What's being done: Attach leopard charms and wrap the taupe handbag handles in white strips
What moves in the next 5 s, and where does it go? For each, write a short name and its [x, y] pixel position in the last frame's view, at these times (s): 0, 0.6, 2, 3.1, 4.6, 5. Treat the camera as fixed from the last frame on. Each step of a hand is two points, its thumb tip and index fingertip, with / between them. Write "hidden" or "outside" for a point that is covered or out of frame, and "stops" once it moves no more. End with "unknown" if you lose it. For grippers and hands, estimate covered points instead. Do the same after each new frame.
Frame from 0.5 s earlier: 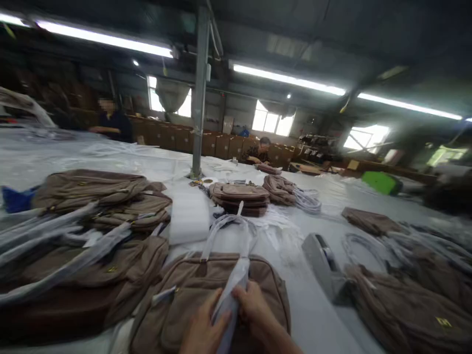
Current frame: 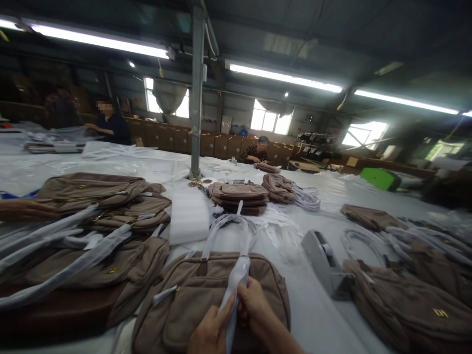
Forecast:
piece of clear tape: hidden hidden hidden [327, 260] [342, 299] [244, 312]
left hand: [223, 319]/[234, 298] [220, 340]/[234, 302] [239, 302]/[237, 317] unknown
right hand: [233, 283]/[235, 286] [231, 282]/[235, 280] [239, 277]/[237, 280] [324, 257]/[320, 258] [341, 298]/[338, 309] [246, 312]/[245, 328]

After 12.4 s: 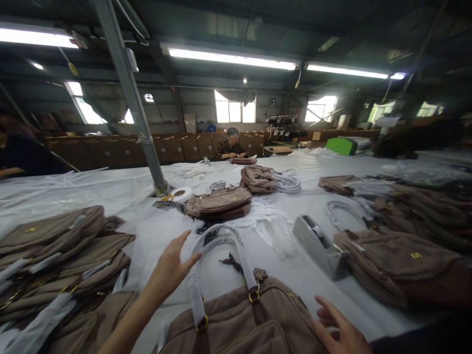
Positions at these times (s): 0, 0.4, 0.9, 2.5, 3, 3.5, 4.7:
taupe handbag: [242, 328] [239, 315] [243, 318] hidden hidden hidden [233, 325]
narrow white strip: hidden hidden hidden hidden hidden [271, 191] [216, 243]
left hand: [197, 256]/[188, 235] [217, 244]/[214, 233] [223, 232]/[220, 233] unknown

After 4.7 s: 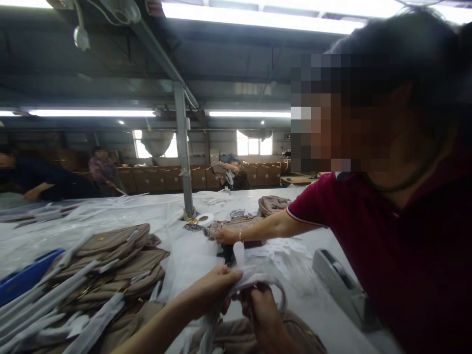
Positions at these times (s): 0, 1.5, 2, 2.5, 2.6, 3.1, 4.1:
taupe handbag: [251, 341] hidden hidden [284, 325] [286, 328] [298, 329] outside
narrow white strip: [240, 257] hidden hidden [245, 248] [239, 255] [236, 239] [231, 213]

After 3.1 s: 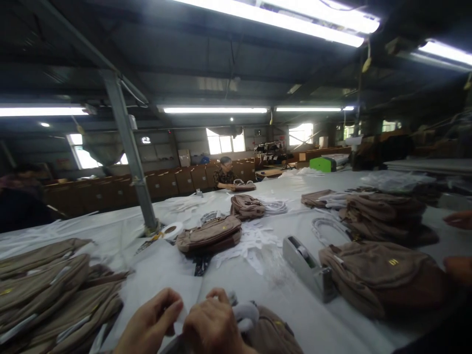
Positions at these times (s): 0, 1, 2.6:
taupe handbag: [258, 336] outside outside
narrow white strip: [197, 249] [191, 221] [211, 245]
left hand: [187, 298]/[178, 315] [185, 208]/[185, 212] [171, 333]/[173, 335]
right hand: [190, 320]/[190, 330] [215, 279]/[222, 246] [233, 274]/[236, 282]

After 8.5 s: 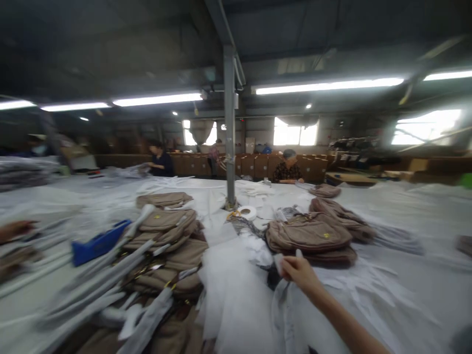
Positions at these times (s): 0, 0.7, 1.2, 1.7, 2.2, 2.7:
small white wrapping sleeve: [280, 264] [288, 323] outside outside outside outside

